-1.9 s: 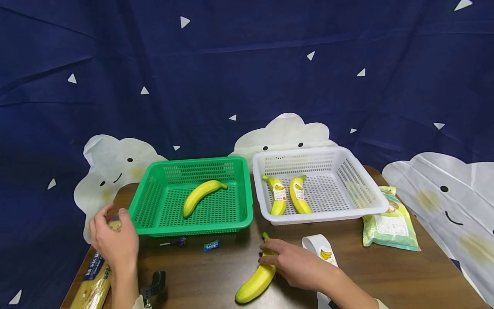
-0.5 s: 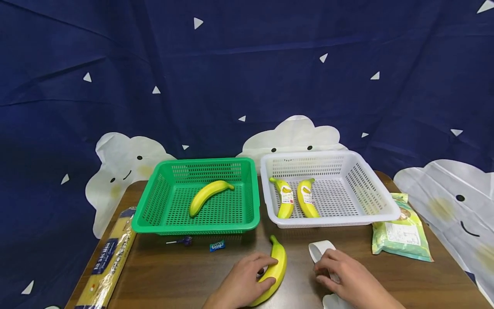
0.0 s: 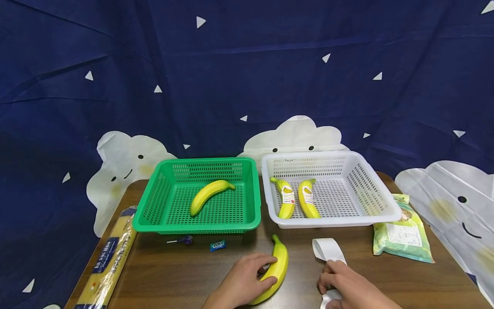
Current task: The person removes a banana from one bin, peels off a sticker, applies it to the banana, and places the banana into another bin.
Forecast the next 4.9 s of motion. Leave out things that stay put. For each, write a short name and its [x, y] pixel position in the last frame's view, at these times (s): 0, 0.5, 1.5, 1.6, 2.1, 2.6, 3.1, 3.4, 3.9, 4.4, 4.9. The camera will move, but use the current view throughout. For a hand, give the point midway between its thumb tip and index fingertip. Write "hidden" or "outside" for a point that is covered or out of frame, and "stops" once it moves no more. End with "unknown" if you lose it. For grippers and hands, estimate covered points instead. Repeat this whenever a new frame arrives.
banana label sticker: hidden hidden [299, 257] [298, 257] [294, 260] [298, 263] [300, 266] [305, 268] [297, 265] [297, 253] [287, 257]
right hand: [330, 295] [317, 270] [307, 256] [303, 257] [303, 246] [306, 243] [308, 250] [311, 247] [306, 249] [307, 249] [298, 252]

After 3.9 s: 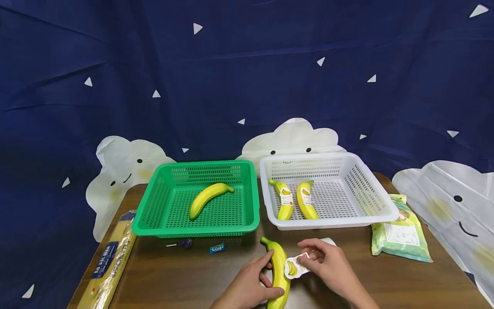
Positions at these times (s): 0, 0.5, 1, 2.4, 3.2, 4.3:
banana label sticker: [296, 266] [296, 254] [286, 258] [283, 268] stops
left hand: [287, 266] [288, 264] [288, 264] [286, 256] stops
right hand: [305, 250] [306, 250] [298, 253] [296, 263] stops

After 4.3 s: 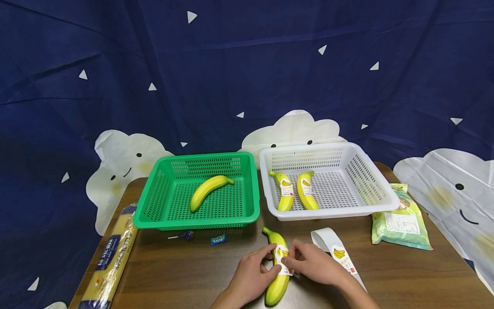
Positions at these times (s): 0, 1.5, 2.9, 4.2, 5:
yellow banana: [282, 266] [284, 267] [285, 265] [283, 262] [300, 179]
banana label sticker: [283, 260] [286, 260] [287, 260] [285, 257] [302, 168]
left hand: [288, 251] [282, 251] [296, 256] [297, 257] [311, 169]
right hand: [295, 255] [290, 248] [298, 239] [388, 182] [388, 183]

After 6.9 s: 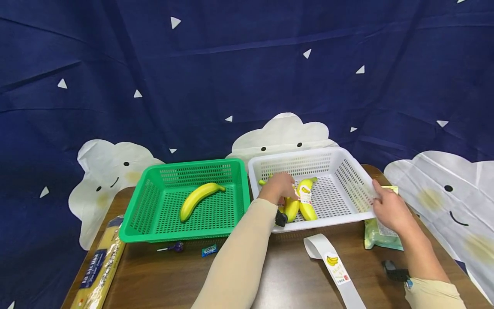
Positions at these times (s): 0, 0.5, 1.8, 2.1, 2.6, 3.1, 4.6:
left hand: [302, 189] [301, 191] [215, 190] [154, 200] [138, 210] stops
right hand: [378, 186] [380, 186] [378, 187] [378, 186] [379, 186] [380, 186] [264, 165]

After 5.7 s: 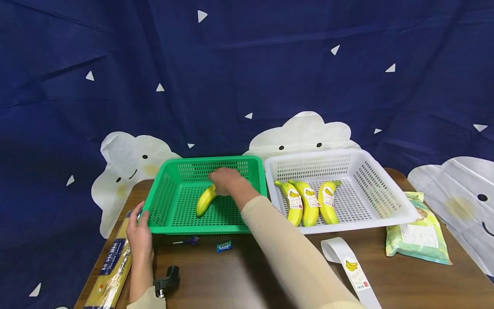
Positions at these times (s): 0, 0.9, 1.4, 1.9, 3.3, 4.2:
yellow banana: [211, 193] [214, 189] [213, 171] [231, 189] [276, 277] [281, 276]
right hand: [225, 185] [228, 190] [224, 174] [246, 192] [288, 268] [292, 268]

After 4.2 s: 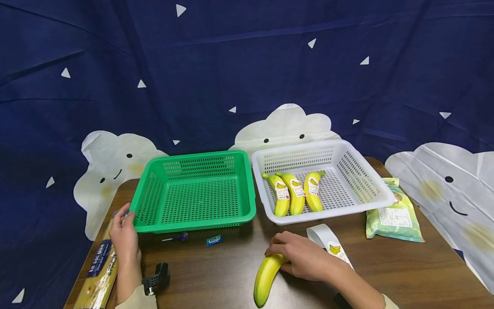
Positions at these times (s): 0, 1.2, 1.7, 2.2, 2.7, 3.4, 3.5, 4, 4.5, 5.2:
white sticker backing strip: [336, 251] [336, 251] [336, 251] [343, 263] [337, 268] [322, 272] [317, 277] [296, 294] [295, 291] [256, 266]
banana label sticker: [338, 254] [338, 254] [338, 255] [339, 257] [332, 259] [316, 252] [310, 256] [292, 268] [302, 263] [299, 254]
left hand: [144, 204] [278, 257] [279, 258] [279, 258] [281, 257] [293, 248] [295, 249] [297, 261] [297, 267] [265, 245]
right hand: [281, 257] [287, 250] [301, 242] [338, 235] [336, 241] [328, 244] [322, 248] [303, 256] [313, 248] [315, 246]

